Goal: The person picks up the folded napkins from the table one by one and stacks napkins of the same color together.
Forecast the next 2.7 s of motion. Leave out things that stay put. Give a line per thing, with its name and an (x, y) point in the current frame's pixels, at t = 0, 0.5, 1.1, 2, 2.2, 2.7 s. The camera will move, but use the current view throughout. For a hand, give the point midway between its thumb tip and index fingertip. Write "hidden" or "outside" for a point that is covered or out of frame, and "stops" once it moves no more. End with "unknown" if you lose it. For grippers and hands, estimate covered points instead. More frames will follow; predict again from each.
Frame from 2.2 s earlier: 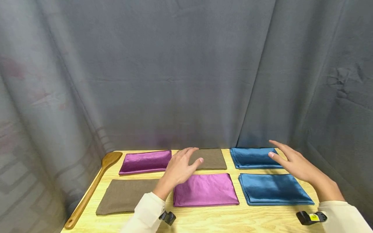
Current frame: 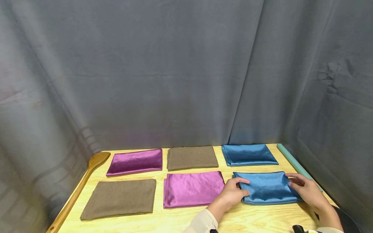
folded blue satin napkin: (267, 188) (268, 187) (267, 190) (267, 183) (267, 181) (265, 177)
left hand: (254, 191) (258, 191) (259, 189) (250, 183) (247, 180) (243, 175)
right hand: (292, 180) (291, 181) (288, 185) (290, 179) (291, 178) (291, 172)

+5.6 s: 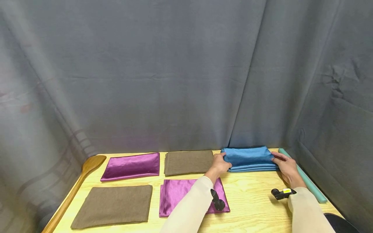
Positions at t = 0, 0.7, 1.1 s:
left hand: (231, 160) (203, 162) unknown

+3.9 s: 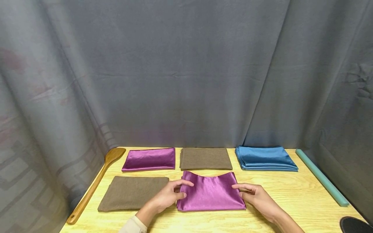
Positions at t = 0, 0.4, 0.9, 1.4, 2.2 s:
left hand: (192, 193) (189, 192) (187, 190) (183, 184) unknown

